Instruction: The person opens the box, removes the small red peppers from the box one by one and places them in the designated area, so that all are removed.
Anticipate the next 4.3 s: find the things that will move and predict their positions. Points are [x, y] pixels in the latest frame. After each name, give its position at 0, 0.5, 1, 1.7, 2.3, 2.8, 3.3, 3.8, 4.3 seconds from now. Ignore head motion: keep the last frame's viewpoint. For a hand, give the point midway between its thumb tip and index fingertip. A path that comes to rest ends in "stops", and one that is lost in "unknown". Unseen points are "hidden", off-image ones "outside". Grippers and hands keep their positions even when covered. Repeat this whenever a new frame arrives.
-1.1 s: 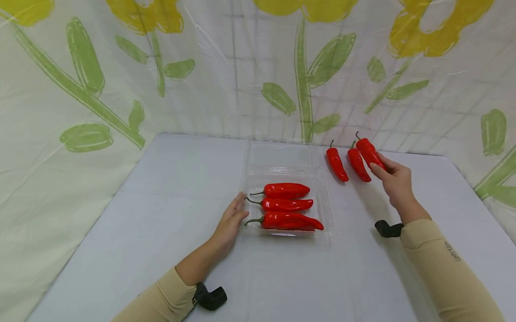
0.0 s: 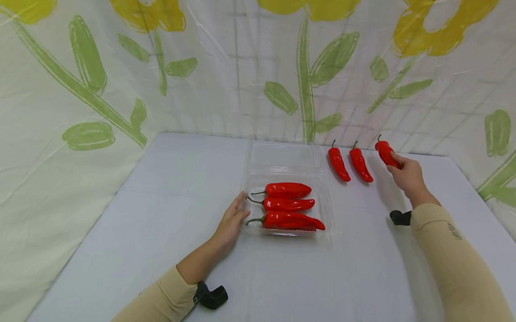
red pepper: [387, 155] [381, 159] [378, 160] [380, 163] stops
right hand: [388, 157] [382, 163] [379, 167] [378, 170] [372, 165] [356, 166] [330, 176] [310, 199] [295, 224]

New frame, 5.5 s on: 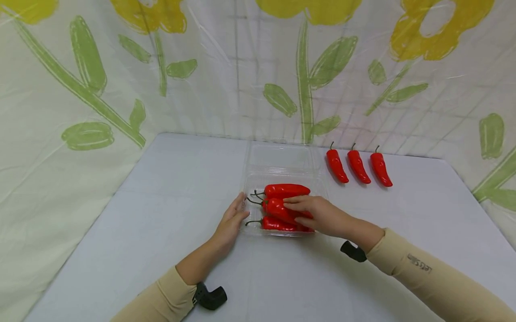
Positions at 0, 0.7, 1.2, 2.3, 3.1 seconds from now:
red pepper: [286, 212] [288, 211] [286, 210] [321, 189] [360, 173]
right hand: [286, 216] [283, 215] [284, 211] [325, 191] [367, 173]

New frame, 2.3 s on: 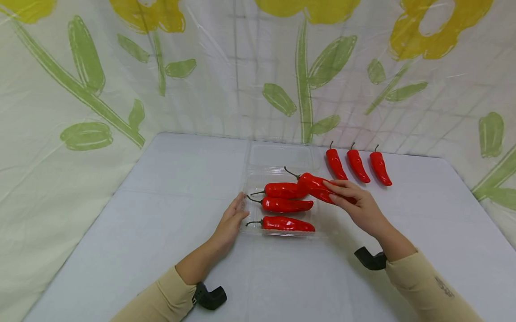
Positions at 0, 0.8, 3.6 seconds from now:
red pepper: [320, 189] [359, 172] [407, 162]
right hand: [325, 190] [366, 173] [410, 159]

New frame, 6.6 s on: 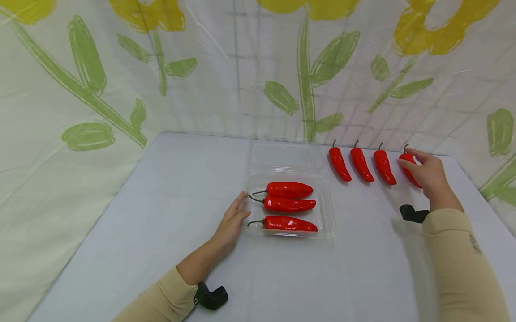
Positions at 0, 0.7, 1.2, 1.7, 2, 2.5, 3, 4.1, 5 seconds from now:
right hand: [401, 153] [375, 157] [358, 165] [344, 174] [336, 181] [307, 201] [287, 220] [278, 229] [277, 229]

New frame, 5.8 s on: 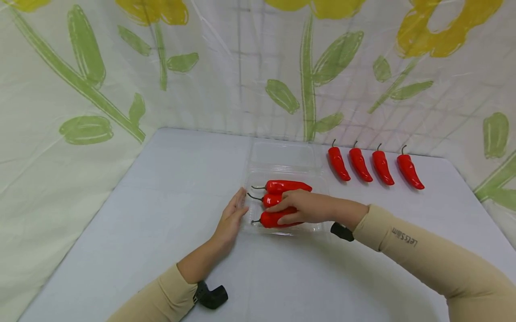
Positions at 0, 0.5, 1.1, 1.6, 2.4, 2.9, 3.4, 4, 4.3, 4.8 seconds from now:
red pepper: [282, 218] [284, 214] [296, 211] [305, 211] [333, 204] [353, 199] [360, 203] [361, 211] [360, 214] [359, 217]
right hand: [270, 221] [272, 217] [290, 212] [298, 213] [323, 204] [348, 200] [356, 205] [355, 213] [351, 216] [347, 217]

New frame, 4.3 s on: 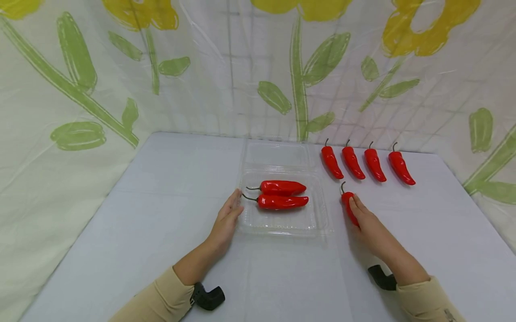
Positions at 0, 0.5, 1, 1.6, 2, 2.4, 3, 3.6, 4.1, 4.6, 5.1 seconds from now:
red pepper: [350, 209] [349, 212] [349, 212] [351, 222] stops
right hand: [345, 213] [341, 214] [342, 211] [337, 189] [310, 189] [291, 192] [274, 200] [268, 204] [267, 206] stops

